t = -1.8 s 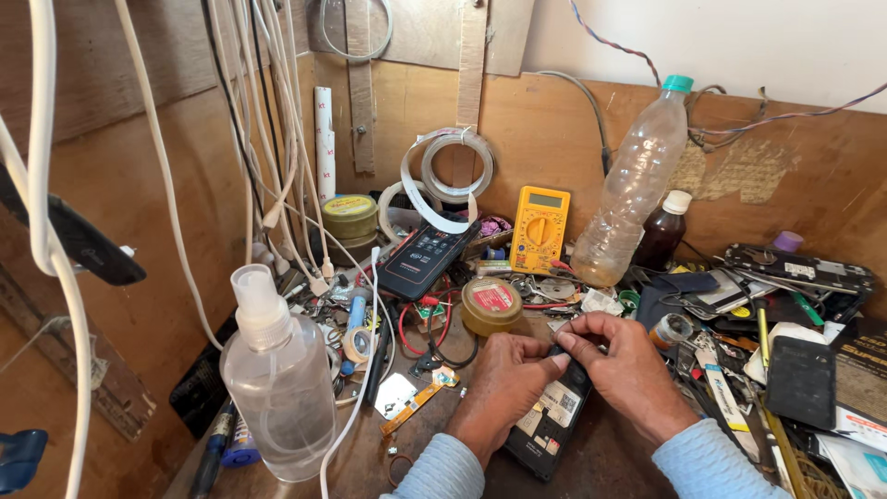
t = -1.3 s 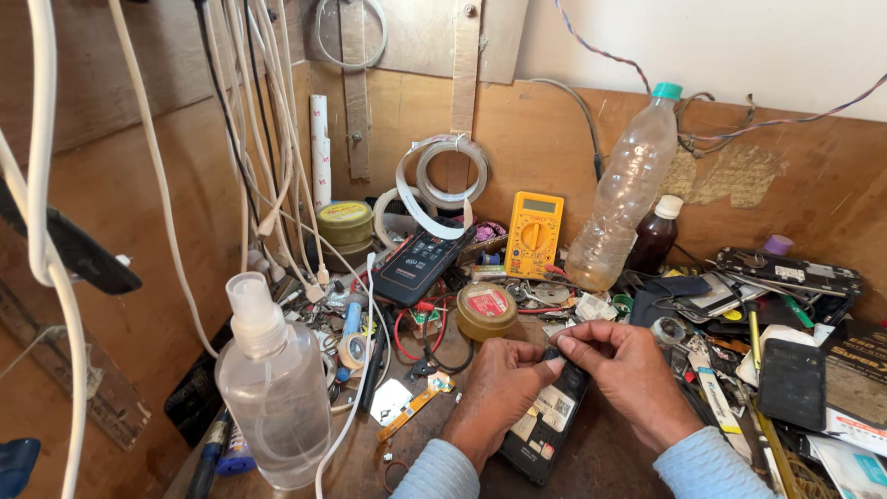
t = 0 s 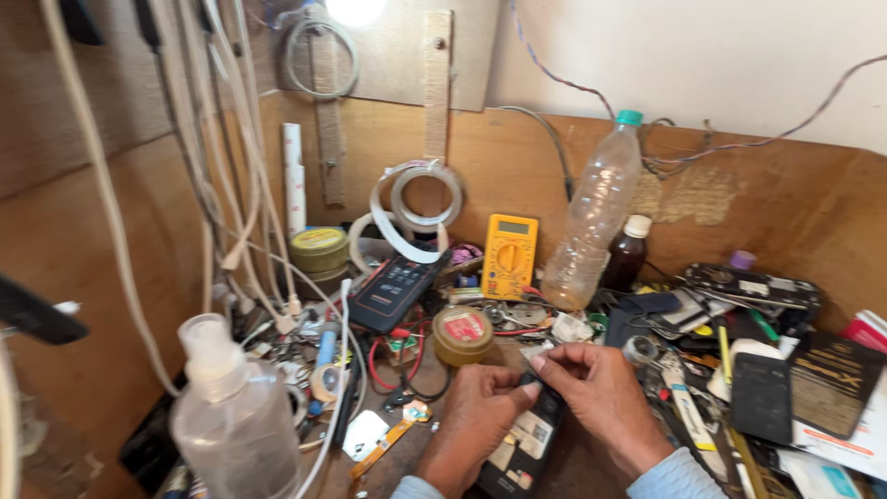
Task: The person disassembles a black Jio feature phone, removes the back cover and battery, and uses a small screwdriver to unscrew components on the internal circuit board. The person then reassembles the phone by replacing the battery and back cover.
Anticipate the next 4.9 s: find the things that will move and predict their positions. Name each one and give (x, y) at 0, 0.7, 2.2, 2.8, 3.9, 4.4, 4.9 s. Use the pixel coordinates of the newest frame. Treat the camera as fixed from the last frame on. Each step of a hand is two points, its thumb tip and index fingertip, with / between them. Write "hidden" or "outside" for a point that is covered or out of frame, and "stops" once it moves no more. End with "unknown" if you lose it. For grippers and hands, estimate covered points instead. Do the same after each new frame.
small blue screwdriver: hidden hidden (669, 381) (650, 357) (588, 362) (587, 361) (570, 356)
right hand: (534, 360)/(532, 364) (702, 480)/(710, 473) (670, 402)/(693, 388) (671, 340)/(677, 320) (595, 359)/(614, 322) (594, 359)/(610, 320) (566, 349)/(582, 326)

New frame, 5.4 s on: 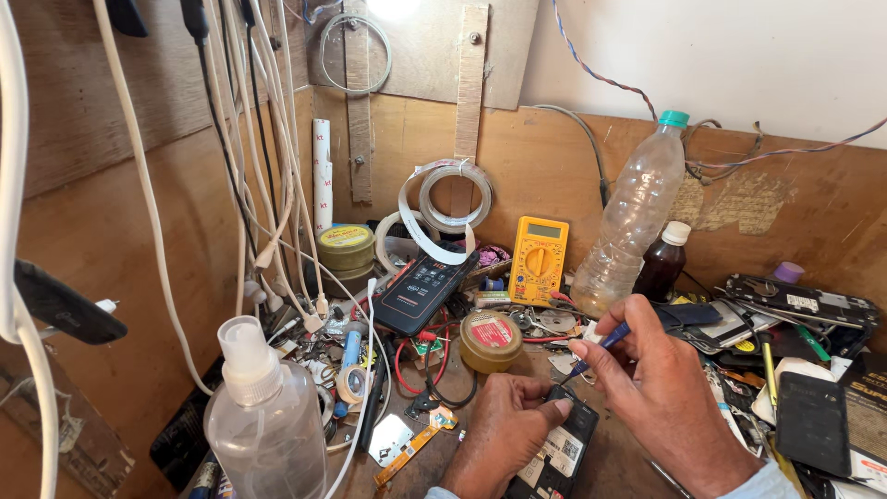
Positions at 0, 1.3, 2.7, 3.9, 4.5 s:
right hand: (583, 347)/(607, 334) (575, 352)/(586, 319) (569, 349)/(589, 314) (566, 343)/(597, 319) (565, 342)/(593, 330)

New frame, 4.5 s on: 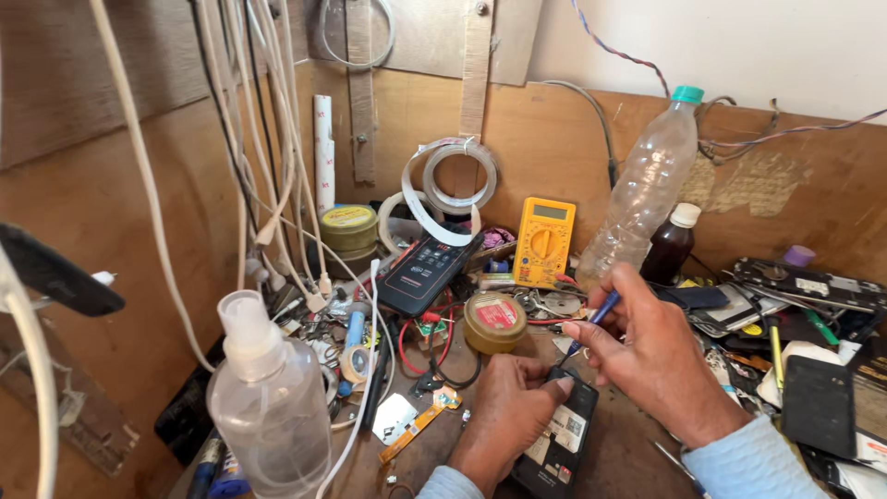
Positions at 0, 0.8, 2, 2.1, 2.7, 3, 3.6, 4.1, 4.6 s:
black Jio feature phone: (561, 431) (567, 433) (554, 424) (556, 426) (566, 432) (570, 431) (582, 435) stops
small blue screwdriver: (588, 328) (585, 326) (651, 385) (646, 385) (640, 384) (637, 384) (619, 355) (594, 357) (607, 353)
left hand: (570, 385)/(562, 386) (571, 381)/(553, 375) (552, 373)/(538, 355) (548, 377)/(533, 360) (556, 384)/(539, 362) (557, 381)/(540, 367) (569, 388)/(564, 374) (571, 390)/(567, 375) (570, 391)/(571, 378)
right hand: (569, 326)/(598, 313) (564, 331)/(582, 305) (617, 385)/(639, 381) (614, 393)/(641, 399) (606, 391)/(641, 391) (611, 389)/(640, 392) (596, 357)/(597, 367) (574, 364)/(567, 368) (590, 362)/(581, 361)

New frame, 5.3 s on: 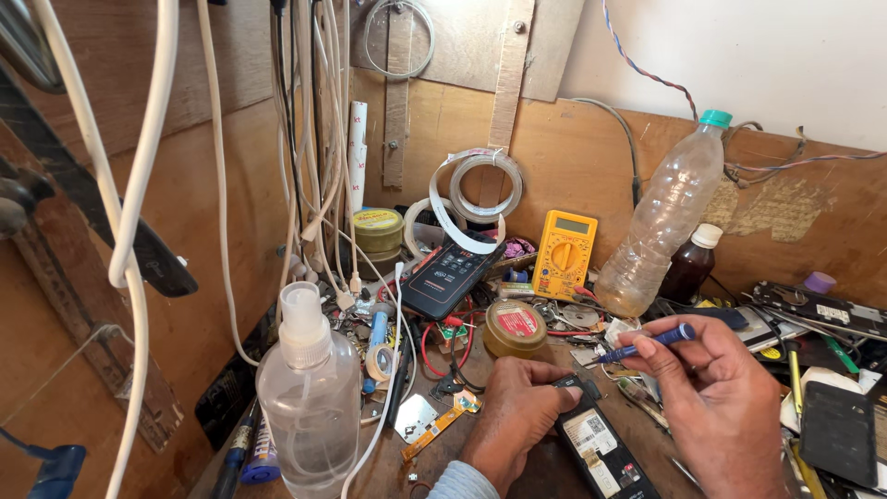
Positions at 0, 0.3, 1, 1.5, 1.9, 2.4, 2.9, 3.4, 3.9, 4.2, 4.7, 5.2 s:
right hand: (646, 342)/(646, 329) (648, 346)/(664, 318) (637, 352)/(653, 326) (635, 351)/(652, 327) (635, 352)/(650, 329) (660, 343)/(676, 319) (647, 345)/(661, 321) (642, 347)/(659, 325) (638, 347)/(654, 324) (640, 349)/(658, 326) (633, 343)/(647, 323) (622, 336)/(641, 322)

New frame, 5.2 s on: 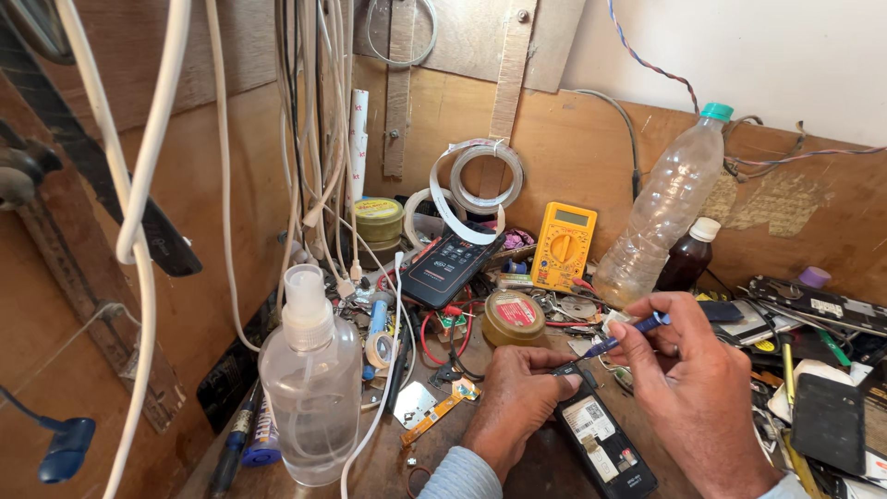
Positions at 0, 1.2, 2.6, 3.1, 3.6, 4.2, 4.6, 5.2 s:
small blue screwdriver: (615, 340) (619, 343) (607, 334) (608, 335) (602, 337) stops
right hand: (619, 328)/(638, 315) (622, 330)/(636, 322) (598, 320)/(618, 309) (600, 322)/(625, 309) (589, 328)/(613, 321) (580, 328)/(608, 314) (580, 333)/(613, 312) (583, 328)/(616, 310)

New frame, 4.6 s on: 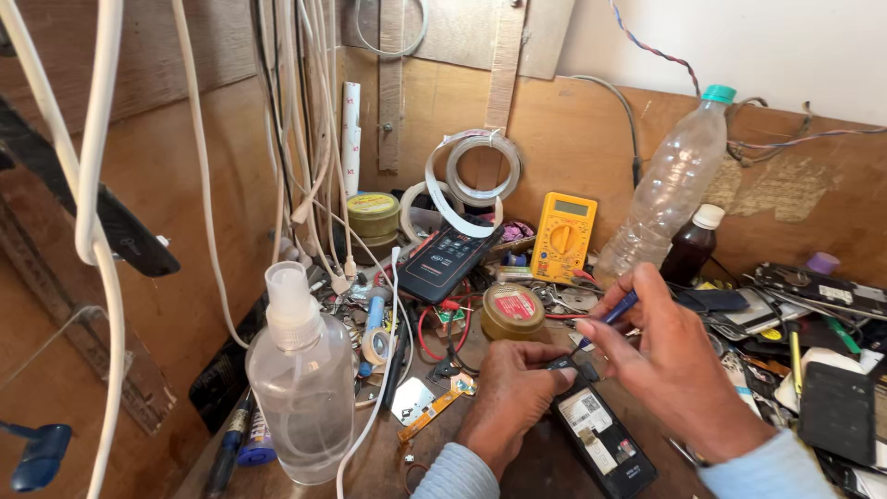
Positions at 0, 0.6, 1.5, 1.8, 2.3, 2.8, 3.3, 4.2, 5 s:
black Jio feature phone: (593, 423) (595, 425) (589, 426) (589, 426) (591, 426) (588, 426) (589, 427) (588, 426) (583, 363)
small blue screwdriver: (600, 326) (601, 327) (597, 327) (594, 328) (597, 325) (594, 329) (592, 329) (592, 326) (683, 406)
left hand: (572, 377)/(570, 357) (574, 378)/(568, 360) (571, 377)/(568, 356) (571, 378)/(569, 358) (572, 377)/(567, 361) (570, 378)/(567, 357) (572, 377)/(566, 355) (569, 375)/(565, 359) (547, 323)/(541, 303)
right hand: (582, 325)/(615, 303) (585, 321)/(618, 301) (581, 323)/(618, 308) (577, 326)/(606, 303) (582, 329)/(596, 300) (576, 322)/(611, 303) (579, 327)/(598, 309) (577, 325)/(600, 305) (617, 426)/(648, 376)

